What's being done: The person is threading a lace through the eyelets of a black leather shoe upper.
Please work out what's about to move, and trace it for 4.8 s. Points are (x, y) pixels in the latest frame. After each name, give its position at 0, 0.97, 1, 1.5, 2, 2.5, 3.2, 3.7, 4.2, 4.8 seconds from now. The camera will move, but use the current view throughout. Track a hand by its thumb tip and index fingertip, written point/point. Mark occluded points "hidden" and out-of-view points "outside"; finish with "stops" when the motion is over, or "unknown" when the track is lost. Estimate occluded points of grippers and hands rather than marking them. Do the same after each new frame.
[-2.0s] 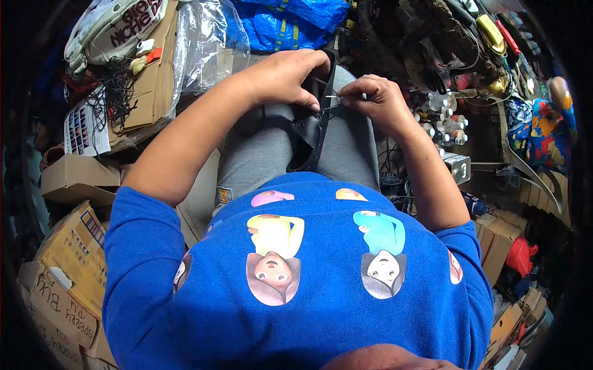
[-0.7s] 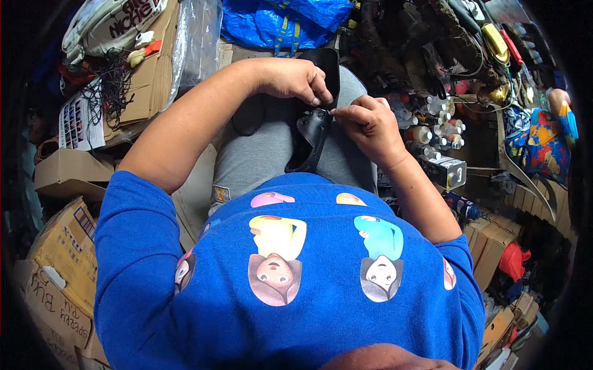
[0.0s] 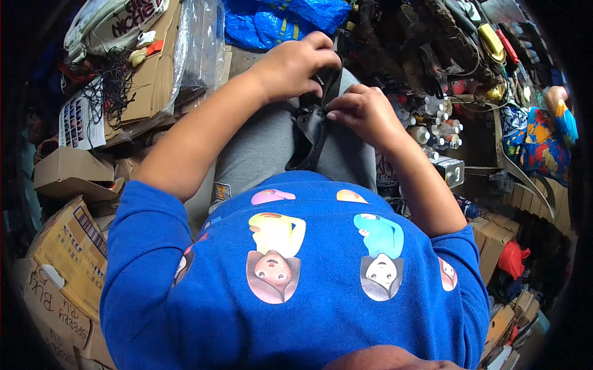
black lace with needle: (327, 111) (348, 105) (348, 105) (334, 114) (335, 118) (343, 118) (335, 114) (334, 113) stops
left hand: (316, 93)/(330, 78) (298, 105)/(302, 97) (299, 105)/(302, 98) (241, 47)/(236, 71) (208, 66)/(225, 28) (336, 100)/(340, 67) (326, 95)/(333, 80) (327, 94)/(335, 83) (322, 102)/(340, 86) (319, 92)/(338, 71)
right hand: (335, 115)/(333, 110) (411, 74)/(397, 75) (412, 77)/(399, 74) (406, 98)/(404, 124) (403, 118)/(403, 103) (351, 128)/(353, 122) (351, 121)/(343, 110) (351, 118)/(340, 106) (353, 116)/(341, 106) (341, 117)/(336, 106)

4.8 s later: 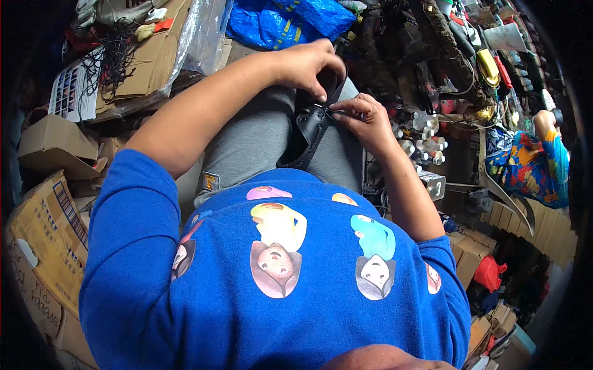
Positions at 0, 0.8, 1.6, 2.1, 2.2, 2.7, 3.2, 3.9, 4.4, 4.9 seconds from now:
black lace with needle: (329, 111) (318, 105) (323, 108) (322, 109) (323, 109) (323, 110) (322, 108) (332, 115) (341, 109) (341, 110)
left hand: (319, 92)/(339, 75) (283, 95)/(293, 91) (288, 96)/(304, 97) (291, 99)/(306, 100) (288, 102)/(304, 103) (292, 107)/(305, 104) (304, 109)/(307, 101) (299, 104)/(300, 100) (301, 101)/(306, 99) (301, 103)/(305, 99)
right hand: (337, 119)/(333, 108) (341, 133)/(328, 115) (356, 122)/(335, 109) (345, 122)/(331, 110) (345, 124)/(331, 111) (343, 126)/(332, 109) (330, 118)/(331, 106) (345, 127)/(348, 123) (372, 103)/(370, 105) (366, 123)/(371, 110)

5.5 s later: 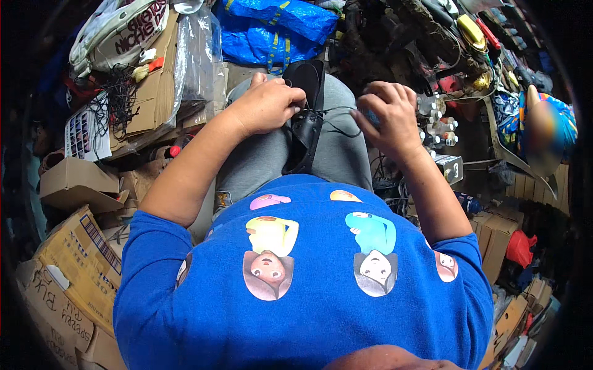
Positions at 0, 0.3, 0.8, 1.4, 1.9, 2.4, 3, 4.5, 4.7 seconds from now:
black lace with needle: (334, 111) (309, 111) (310, 111) (309, 115) (319, 114) (314, 109) (332, 104) (327, 110) (321, 113)
left hand: (295, 109)/(298, 108) (282, 108)/(288, 107) (193, 67)/(200, 71) (51, 110)/(48, 106) (279, 116)/(287, 92) (111, 111)/(115, 112) (314, 107)/(312, 89) (297, 99)/(302, 63) (282, 124)/(294, 100)
right hand: (355, 117)/(364, 112) (336, 113)/(330, 110) (411, 66)/(400, 64) (472, 146)/(472, 140) (353, 126)/(347, 107) (419, 113)/(421, 122) (346, 101)/(340, 94) (337, 104)/(331, 102) (332, 122)/(332, 111)

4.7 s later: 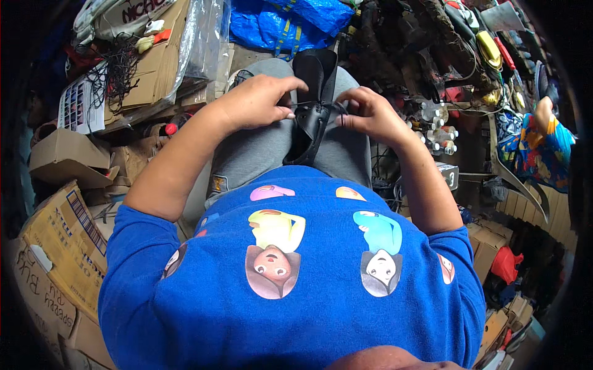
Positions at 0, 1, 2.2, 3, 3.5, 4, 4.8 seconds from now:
black leather shoe upper: (314, 108) (314, 108) (321, 114) stops
black lace with needle: (330, 105) (325, 102) (343, 102) (344, 117) (340, 117) (341, 115) (338, 112)
left hand: (288, 113)/(304, 88) (167, 92)/(174, 78) (338, 97)/(340, 76) (334, 97)/(335, 85) (327, 97)/(339, 94) (329, 105)/(343, 98) (326, 104)/(341, 94)
right hand: (340, 116)/(341, 106) (396, 132)/(397, 120) (346, 104)/(356, 89) (360, 122)/(352, 111) (358, 122)/(350, 112) (354, 118)/(347, 109) (351, 121)/(341, 112)

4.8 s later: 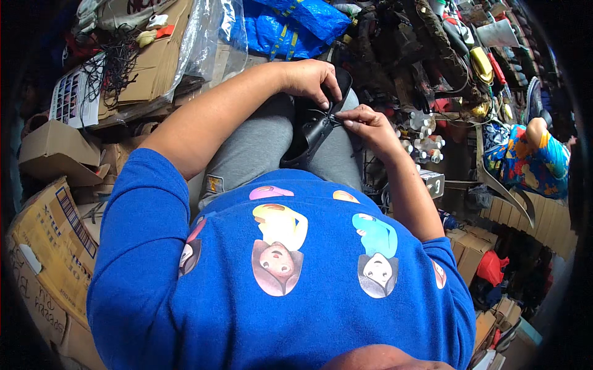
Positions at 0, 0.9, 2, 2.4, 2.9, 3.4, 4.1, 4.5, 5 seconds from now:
left hand: (322, 111)/(337, 101) (300, 106)/(311, 103) (303, 110)/(314, 107) (312, 116)/(312, 107) (300, 110)/(302, 104) (307, 109)/(312, 107) (234, 94)/(247, 90) (213, 11)/(247, 10) unknown
right hand: (346, 127)/(336, 119) (351, 128)/(335, 116) (343, 127)/(331, 114) (333, 122)/(330, 113) (348, 125)/(352, 119) (374, 107)/(377, 104) (370, 119)/(368, 117) (434, 64)/(421, 64) (458, 172)/(459, 168)

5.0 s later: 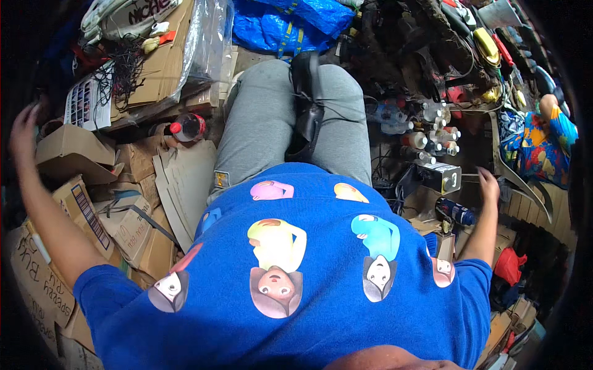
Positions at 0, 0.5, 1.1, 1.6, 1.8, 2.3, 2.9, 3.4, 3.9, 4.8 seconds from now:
black leather shoe upper: (309, 107) (309, 107) (309, 107) (318, 109) (318, 110) (318, 111) (315, 108) (318, 109) (318, 109) (336, 107)
black lace with needle: (320, 103) (340, 109) (324, 101) (341, 105) (338, 106) (334, 110) (324, 98) (330, 106) (332, 106) (312, 90)
left hand: (34, 108)/(32, 104) (300, 106)/(307, 87) (143, 69)/(142, 67) (323, 97)/(325, 76) (323, 102)/(316, 90) (319, 104)/(333, 99) (318, 97)/(330, 91) (275, 73)/(281, 66) (257, 44)/(257, 60) (307, 128)/(325, 100)
right hand: (478, 171)/(479, 167) (365, 130)/(367, 119) (437, 141)/(433, 138) (354, 102)/(348, 95) (351, 106)/(343, 99) (348, 114)/(338, 109) (340, 108)/(341, 108) (357, 99)/(364, 96) (400, 93)/(397, 116) (349, 97)/(362, 100)

